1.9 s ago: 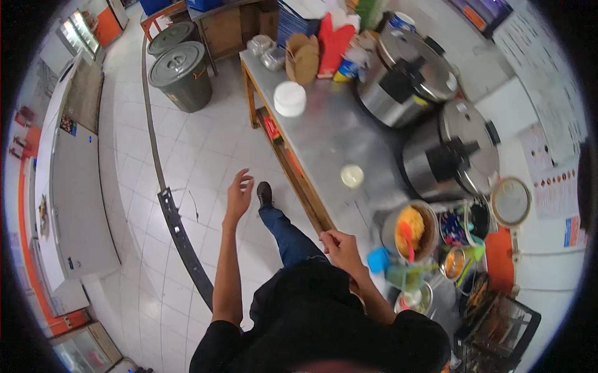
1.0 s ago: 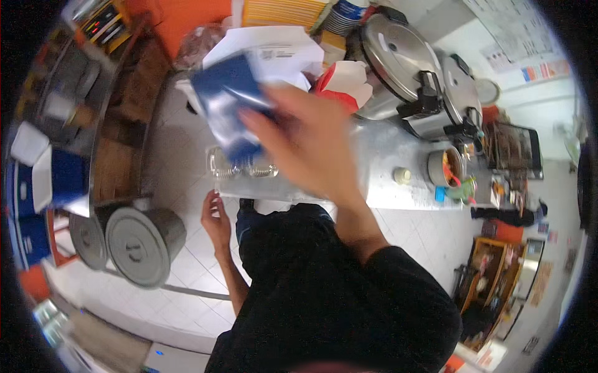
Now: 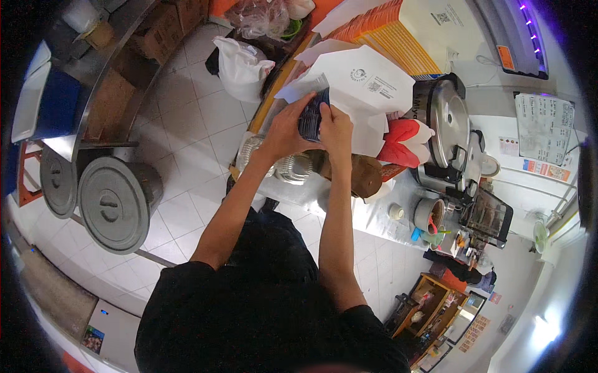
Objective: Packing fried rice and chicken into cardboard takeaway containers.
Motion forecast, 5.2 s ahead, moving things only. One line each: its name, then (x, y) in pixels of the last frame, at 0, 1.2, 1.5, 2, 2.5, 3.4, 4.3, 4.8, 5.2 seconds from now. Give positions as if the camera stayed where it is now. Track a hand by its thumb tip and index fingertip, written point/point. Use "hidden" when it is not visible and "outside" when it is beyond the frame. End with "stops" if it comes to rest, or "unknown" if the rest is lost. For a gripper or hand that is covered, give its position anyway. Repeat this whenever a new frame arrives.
blue and white takeaway box: hidden hidden hidden hidden hidden (402, 188) (437, 226) (458, 244) (451, 231)
stack of blue takeaway boxes: (341, 110) (342, 103) (344, 105) (343, 104) (355, 106) (437, 280) (395, 301) (420, 302) (431, 296)
left hand: (324, 144)/(314, 93) (325, 146)/(311, 91) (326, 147)/(312, 90) (326, 146)/(310, 89) (329, 147)/(326, 95) (367, 231)/(369, 223) (439, 241)/(437, 239) (455, 257)/(454, 254) (447, 243)/(446, 240)
right hand: (322, 105)/(322, 112) (335, 105)/(332, 101) (326, 103)/(333, 98) (321, 103)/(324, 99) (330, 106)/(336, 107) (446, 284)/(444, 282) (391, 298)/(386, 299) (418, 299)/(414, 299) (428, 294)/(426, 294)

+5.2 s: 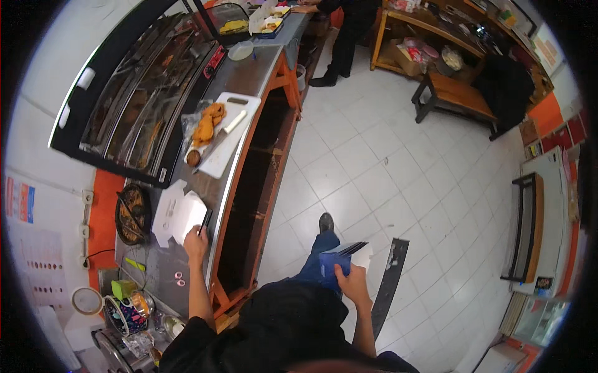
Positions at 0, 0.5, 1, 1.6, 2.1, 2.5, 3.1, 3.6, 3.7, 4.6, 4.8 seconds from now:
blue and white takeaway box: (184, 216) (191, 231) (167, 248) (172, 283) (152, 267) (146, 262) (140, 288) (137, 286) (135, 283) (126, 296) (106, 288)
stack of blue takeaway boxes: (342, 263) (341, 190) (224, 191) (159, 217) stops
left hand: (203, 227)/(200, 228) (183, 241)/(185, 255) (167, 271)/(173, 269) (174, 311)/(179, 303) (180, 295)/(189, 286) (172, 284)/(185, 279) (174, 299)/(184, 292) (163, 299)/(171, 293) (158, 298)/(166, 291) (177, 285)/(187, 282) (155, 296)/(164, 292)
right hand: (337, 268)/(339, 270) (332, 200)/(343, 204) (224, 216)/(232, 213) (149, 239)/(153, 239) (150, 244)/(141, 246) (150, 245)/(143, 244) (156, 274)/(150, 275) (150, 259)/(152, 260) (151, 251)/(153, 252) (154, 280)/(150, 277) (159, 272)/(157, 268)

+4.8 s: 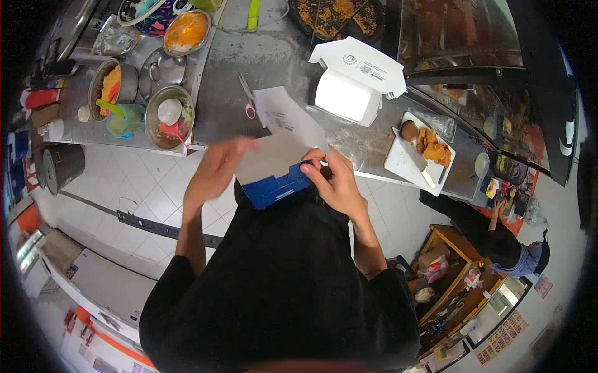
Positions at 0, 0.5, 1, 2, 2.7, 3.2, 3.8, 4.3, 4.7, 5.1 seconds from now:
blue and white takeaway box: (278, 160) (334, 170) (413, 134) (342, 118) (329, 80) stops
stack of blue takeaway boxes: (350, 89) (350, 89) (350, 89) (350, 89) (363, 96) (366, 146) (279, 162) (248, 124) (257, 130) (269, 130)
blue and white takeaway box: hidden hidden hidden hidden hidden hidden (394, 173) (361, 101) (360, 97) (355, 94)
pink-handled scissors: (249, 100) (249, 100) (249, 100) (235, 96) (207, 88) stops
left hand: (249, 148)/(256, 148) (286, 177)/(282, 174) (309, 169)/(307, 160) (246, 110)/(241, 97) (260, 105)/(246, 94) (352, 166)/(369, 133) (264, 207)/(244, 157) (243, 156)/(233, 114) (256, 161)/(243, 119) (266, 163)/(252, 118)
right hand: (301, 170)/(306, 161) (305, 177)/(305, 163) (324, 135)/(315, 128) (328, 122)/(325, 105) (327, 100)/(331, 101) (367, 145)/(357, 148) (401, 173)/(391, 169) (328, 84)/(334, 81) (329, 104)/(336, 100) (315, 94)/(331, 82)

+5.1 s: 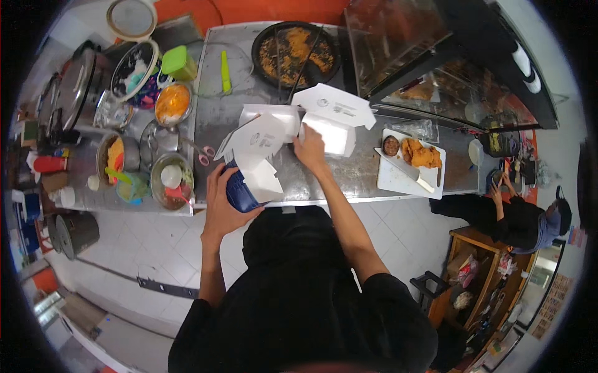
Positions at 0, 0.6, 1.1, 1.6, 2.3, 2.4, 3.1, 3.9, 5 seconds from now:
stack of blue takeaway boxes: (252, 175) (258, 193) (218, 188) (223, 176) (215, 207) (210, 213) (191, 216) (168, 173) (211, 108)
blue and white takeaway box: (330, 127) (328, 110) stops
blue and white takeaway box: hidden hidden (350, 189) (342, 157) stops
blue and white takeaway box: hidden hidden hidden hidden (219, 199) (219, 199) (281, 164) stops
blue and white takeaway box: hidden hidden hidden hidden hidden hidden hidden (359, 197) (232, 173)
left hand: (259, 206)/(237, 168) (265, 222)/(252, 189) (220, 221)/(206, 184) (225, 205)/(218, 163) (224, 229)/(202, 197) (220, 229)/(196, 197) (211, 240)/(181, 222) (183, 205)/(150, 197) (155, 174)/(153, 172)
right hand: (295, 137)/(306, 123) (260, 194)/(254, 202) (332, 192)/(330, 198) (315, 164)/(324, 160) (224, 210)/(229, 215) (225, 211)/(231, 216) (214, 224)/(215, 216) (335, 226)/(334, 239) (204, 185)/(210, 184)

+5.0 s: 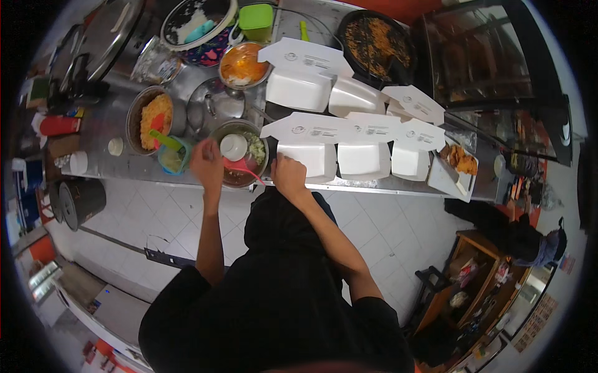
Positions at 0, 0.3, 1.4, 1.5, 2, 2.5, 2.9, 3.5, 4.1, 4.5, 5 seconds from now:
small pale yellow cup: (116, 146) (116, 146) (125, 140) (124, 143) (129, 130) (130, 129) (123, 120) (154, 117) (144, 122) (127, 127) (128, 134)
red plastic rice paddle: (157, 124) (157, 124) (156, 123) (163, 123) (165, 135) (166, 136) (146, 119) (132, 118) (137, 124) (156, 124) (144, 133)
left hand: (216, 144)/(213, 140) (226, 174)/(221, 168) (128, 142)/(115, 135) (128, 142)/(118, 135) (120, 138)/(124, 128) (121, 138)/(126, 128) (119, 120)/(127, 110) (145, 114)/(157, 105) (138, 117)/(149, 110) (117, 127)/(125, 118) (119, 137)/(125, 126)
right hand: (273, 162)/(279, 161) (274, 156)/(281, 151) (159, 134)/(162, 122) (168, 133)/(171, 126) (172, 140)/(177, 142) (172, 140)/(177, 139) (155, 121)/(160, 120) (144, 133)/(141, 120) (142, 137)/(147, 140) (166, 133)/(169, 136) (154, 139)/(159, 138)

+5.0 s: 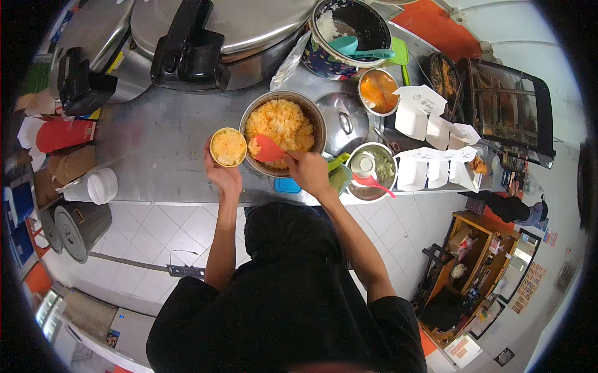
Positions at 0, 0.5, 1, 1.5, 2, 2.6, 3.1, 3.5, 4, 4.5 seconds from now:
small pale yellow cup: (228, 147) (267, 130) (271, 136) (255, 153) (413, 177) (389, 164) (207, 150) (236, 131) (240, 124) (247, 126)
red plastic rice paddle: (269, 149) (292, 133) (275, 141) (344, 140) (427, 218) (434, 218) (336, 136) (263, 151) (269, 131) (302, 142)
left hand: (208, 149)/(215, 135) (247, 122)/(266, 113) (249, 128)/(265, 118) (234, 151)/(252, 135) (415, 166)/(415, 162) (391, 166)/(386, 149) (191, 163)/(194, 145) (212, 140)/(220, 124) (213, 128)/(224, 115) (228, 116)/(238, 109)
right hand: (288, 158)/(291, 156) (309, 157)/(310, 154) (291, 164)/(291, 166) (357, 167)/(356, 163) (425, 233)/(420, 230) (431, 232)/(427, 230) (359, 151)/(358, 147) (278, 155)/(284, 156) (280, 141)/(284, 144) (315, 147)/(317, 147)

